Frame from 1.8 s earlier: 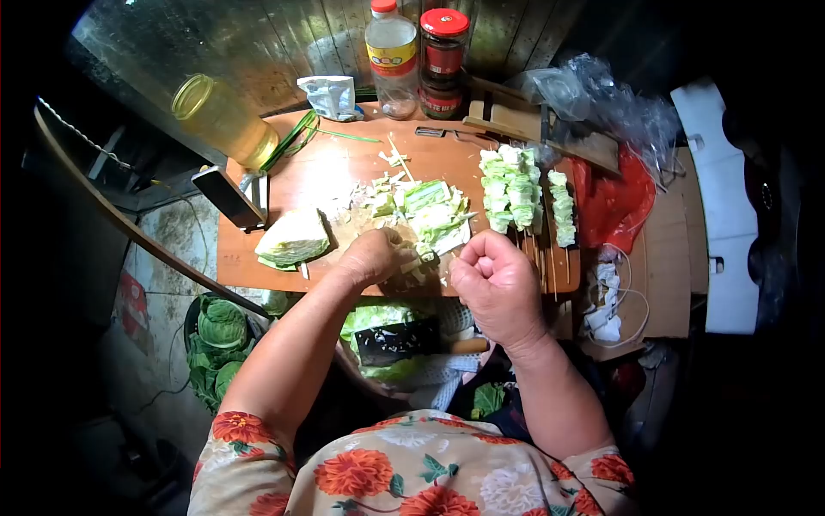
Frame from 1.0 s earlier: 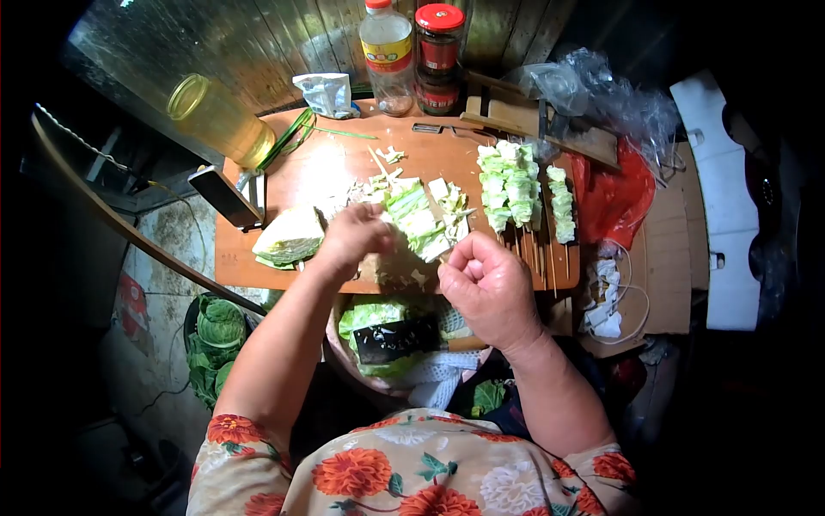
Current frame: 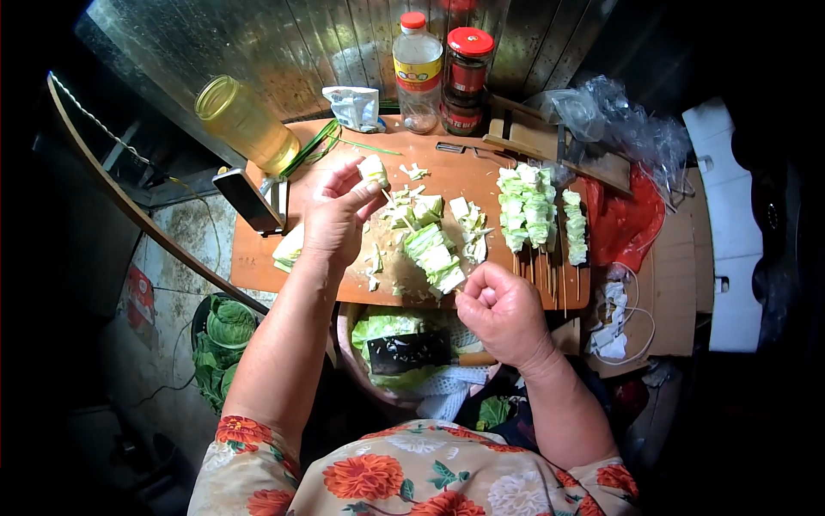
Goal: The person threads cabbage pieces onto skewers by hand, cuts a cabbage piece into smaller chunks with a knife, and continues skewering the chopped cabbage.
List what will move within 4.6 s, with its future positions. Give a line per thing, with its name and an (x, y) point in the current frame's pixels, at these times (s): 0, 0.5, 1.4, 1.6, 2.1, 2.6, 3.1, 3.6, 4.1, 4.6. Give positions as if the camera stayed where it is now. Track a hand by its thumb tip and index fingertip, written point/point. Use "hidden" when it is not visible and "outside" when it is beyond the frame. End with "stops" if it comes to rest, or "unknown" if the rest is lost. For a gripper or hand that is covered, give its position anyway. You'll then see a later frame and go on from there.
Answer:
bamboo skewer loaded with cabbage: (432, 255) (433, 255) (458, 228) (462, 231) (464, 232) (468, 237) (469, 236) (477, 232) (486, 234) (485, 235)
pale square cabbage piece: (373, 170) (395, 178) (446, 196) (447, 196) (448, 197) (451, 201) (454, 200) (465, 195) (474, 197) (474, 200)
left hand: (374, 183)/(363, 161) (387, 192)/(381, 168) (434, 291)/(425, 285) (441, 299)/(435, 287) (447, 282)/(434, 274) (451, 279)/(437, 268) (446, 278)/(429, 260) (435, 237)/(435, 242) (439, 238)/(439, 241) (428, 234)/(429, 229)
right hand: (460, 302)/(471, 304) (452, 303)/(463, 306) (483, 281)/(488, 285) (483, 283)/(489, 288) (484, 289)/(491, 290) (486, 292)/(496, 293) (487, 294)/(498, 295) (498, 292)/(506, 295) (507, 293)/(516, 294) (507, 294)/(515, 295)

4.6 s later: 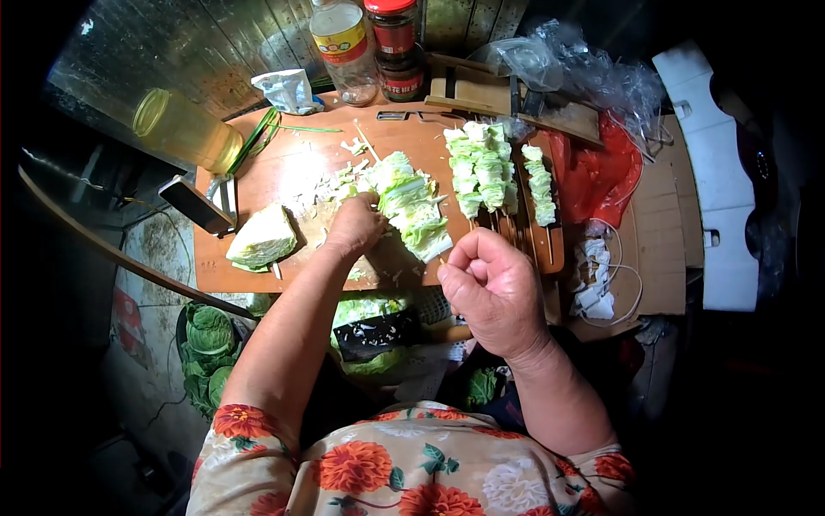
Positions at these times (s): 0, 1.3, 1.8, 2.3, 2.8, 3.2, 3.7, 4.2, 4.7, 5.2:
bamboo skewer loaded with cabbage: (410, 208) (378, 228) (366, 230) (373, 228) (375, 221) (361, 215) (353, 224) (357, 227) (354, 222) (347, 211)
pale square cabbage piece: (392, 169) (356, 201) (345, 200) (357, 199) hidden hidden hidden hidden hidden hidden
bunch of leafy cabbage bits: (371, 206) (325, 155) (303, 156) (329, 159) (346, 169) (327, 169) (326, 173) (331, 176) (329, 175) (320, 168)
left hand: (379, 210)/(380, 205) (309, 159)/(316, 145) (301, 167)/(291, 141) (325, 179)/(320, 142) (336, 188)/(343, 160) (300, 162)/(316, 152) (308, 160)/(333, 169) (321, 166)/(340, 173) (311, 173)/(339, 176) (355, 238)/(365, 198)
right hand: (444, 273)/(454, 274) (420, 290)/(431, 291) (404, 286)/(417, 288) (409, 290)/(419, 293) (406, 286)/(417, 291) (397, 284)/(412, 286) (379, 294)/(386, 300) (378, 293)/(385, 300) (377, 286)/(386, 293) (403, 279)/(414, 260)

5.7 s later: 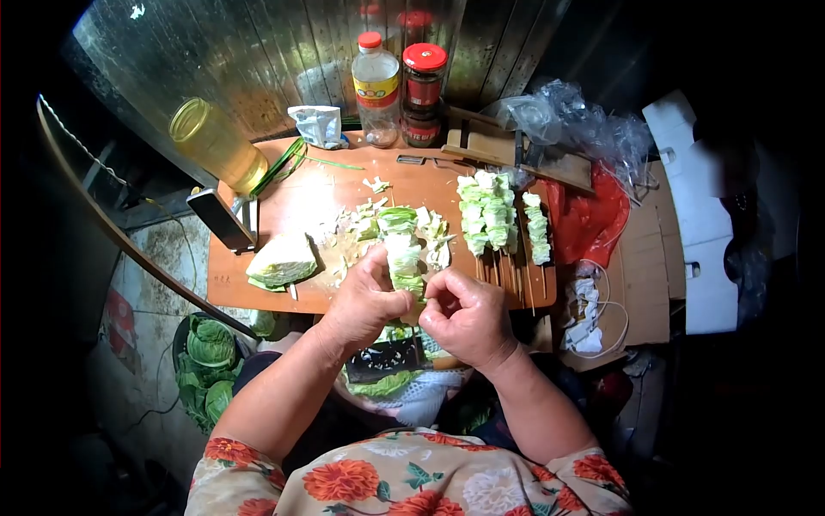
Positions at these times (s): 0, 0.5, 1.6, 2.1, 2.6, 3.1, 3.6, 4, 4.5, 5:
bamboo skewer loaded with cabbage: (402, 253) (383, 252) (537, 204) (535, 222) stops
thin bamboo skewer: hidden hidden hidden hidden hidden hidden (535, 290) (541, 276) (444, 273) (405, 260)
bunch of leafy cabbage bits: (397, 219) (376, 202) hidden hidden hidden hidden hidden hidden hidden hidden
layered green cabbage chunk: hidden hidden hidden hidden hidden (366, 228) (369, 227) (365, 235) (384, 207) (340, 197)
left hand: (421, 295)/(415, 248) (376, 281)/(412, 230) (409, 269)/(411, 246) (407, 273)/(414, 254) (379, 246)/(384, 229) (350, 224)/(349, 217) (371, 234)/(361, 230) (360, 225)/(353, 227) (378, 211)/(376, 198) (336, 205)/(333, 193)
right hand: (433, 299)/(434, 296) (457, 287)/(457, 283) (539, 257)/(536, 262) (532, 261)/(531, 265) (529, 276)/(531, 280) (526, 287)/(531, 287) (540, 314)/(552, 313) (565, 315)/(571, 317) (488, 321)/(498, 319) (454, 306)/(454, 305)

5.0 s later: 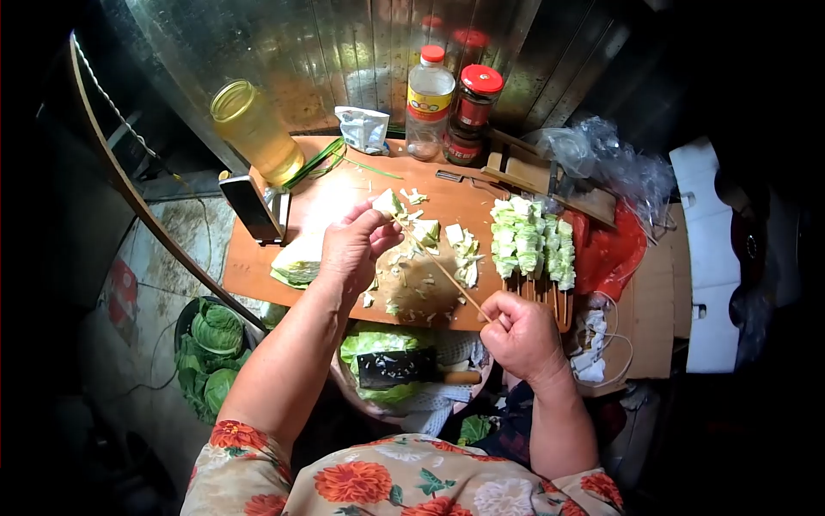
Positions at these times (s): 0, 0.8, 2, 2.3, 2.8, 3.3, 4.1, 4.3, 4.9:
thin bamboo skewer: (449, 276) (399, 263) (468, 207) (462, 214) (460, 214) (462, 216) (438, 237) (436, 235) (449, 239)
layered green cabbage chunk: (388, 205) (374, 232) (482, 231) (478, 237) (478, 237) (480, 240) (463, 258) stops
small cabbage wedge: hidden hidden hidden hidden (415, 238) (420, 236) (389, 182) (388, 177) (425, 202)
left hand: (384, 213)/(380, 200) (379, 245)/(374, 226) (421, 230)/(417, 230) (421, 230)/(416, 231) (423, 237)/(413, 233) (430, 247)/(413, 242) (379, 187)/(376, 187) (387, 188)/(383, 180) (412, 212)/(418, 193)
right hand: (491, 324)/(490, 324) (414, 286)/(412, 281) (496, 256)/(494, 256) (489, 265)/(489, 264) (490, 264)/(489, 266) (492, 265)/(491, 267) (475, 284)/(474, 285) stops

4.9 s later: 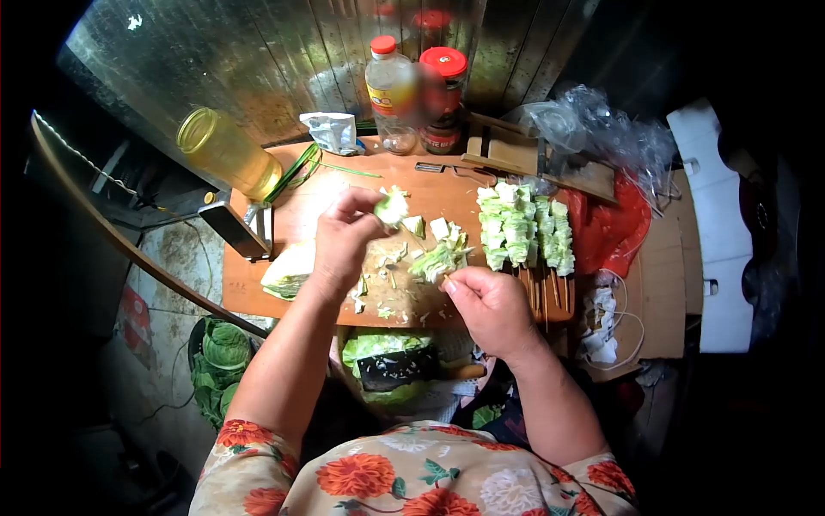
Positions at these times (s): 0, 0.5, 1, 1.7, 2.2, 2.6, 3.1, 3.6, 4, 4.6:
thin bamboo skewer: (420, 245) (434, 233) (462, 210) (431, 237) (409, 238) (409, 238) (415, 239) (436, 222) (473, 198) (481, 205)
layered green cabbage chunk: (437, 262) (448, 248) (475, 241) (454, 259) (433, 260) (433, 260) (436, 262) (452, 248) (489, 236) (498, 242)
small cabbage wedge: (391, 208) (436, 227) (466, 217) (441, 239) (418, 243) (418, 243) (423, 244) (444, 230) (481, 215) (488, 221)
green striped cabbage chunk: (414, 227) (414, 226) (414, 225) (390, 185) (367, 184) (368, 184) (382, 187) (435, 212) (472, 196) (480, 202)
left hand: (378, 221)/(383, 199) (401, 236)/(412, 202) (408, 223)/(407, 212) (378, 188)/(371, 179) (358, 189)/(353, 178) (350, 187)/(350, 178) (365, 186)/(366, 180) (394, 192)/(402, 187) (434, 226)/(429, 218) (438, 225)/(425, 212)
right hand: (451, 285)/(449, 285) (463, 273)/(460, 278) (494, 266)/(487, 268) (467, 284)/(469, 288) (446, 286)/(449, 290) (447, 286)/(448, 290) (448, 288)/(447, 288) (465, 272)/(461, 278) (502, 262)/(495, 268) (510, 271)/(503, 273)

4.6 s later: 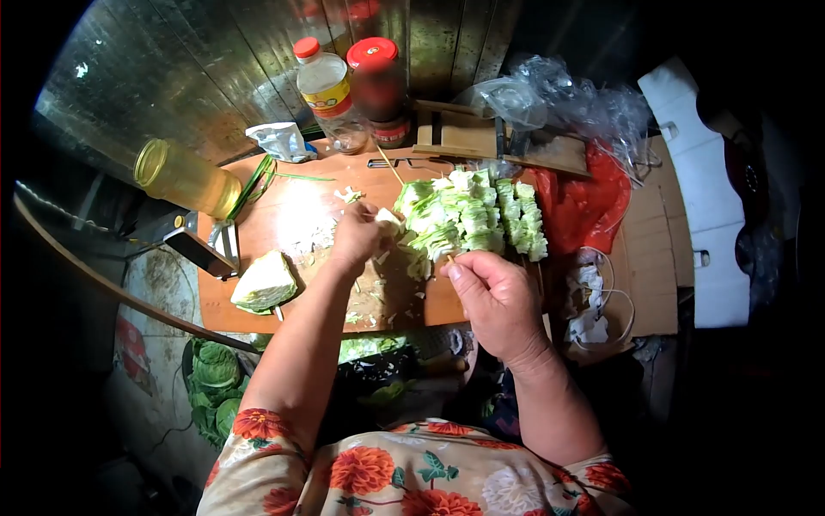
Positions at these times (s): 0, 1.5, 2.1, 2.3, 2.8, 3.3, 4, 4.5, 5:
thin bamboo skewer: (415, 203) (379, 240) (406, 203) (415, 207) (397, 228) (349, 241) (353, 240) (357, 237) (349, 234)
layered green cabbage chunk: (438, 240) (396, 260) (427, 238) (436, 241) (418, 254) (373, 263) (375, 264) (379, 260) (369, 262)
small cabbage wedge: (425, 218) (384, 241) hidden hidden hidden hidden hidden hidden hidden
green striped cabbage chunk: (414, 199) (372, 225) (403, 199) (411, 199) (390, 216) (342, 231) stops
pale square cabbage piece: (388, 221) (357, 208) (390, 181) (399, 181) (375, 199) (322, 214) (330, 214) (338, 214) hidden
small pale cabbage piece: hidden hidden hidden hidden (356, 185) (305, 184) (321, 192) (337, 202) (325, 207)
left hand: (392, 223)/(378, 211) (347, 217)/(350, 198) (401, 242)/(397, 236) (411, 248)/(404, 237) (349, 190)/(349, 180) (292, 187)/(297, 176) (314, 198)/(315, 181) (322, 209)/(333, 188) (303, 198)/(308, 173)
right hand: (454, 271)/(449, 273) (412, 289)/(413, 288) (442, 269)/(441, 272) (451, 269)/(449, 270) (438, 280)/(437, 282) (393, 292)/(394, 292) (392, 294)/(391, 296) (395, 289)/(394, 294) (388, 289)/(387, 292)

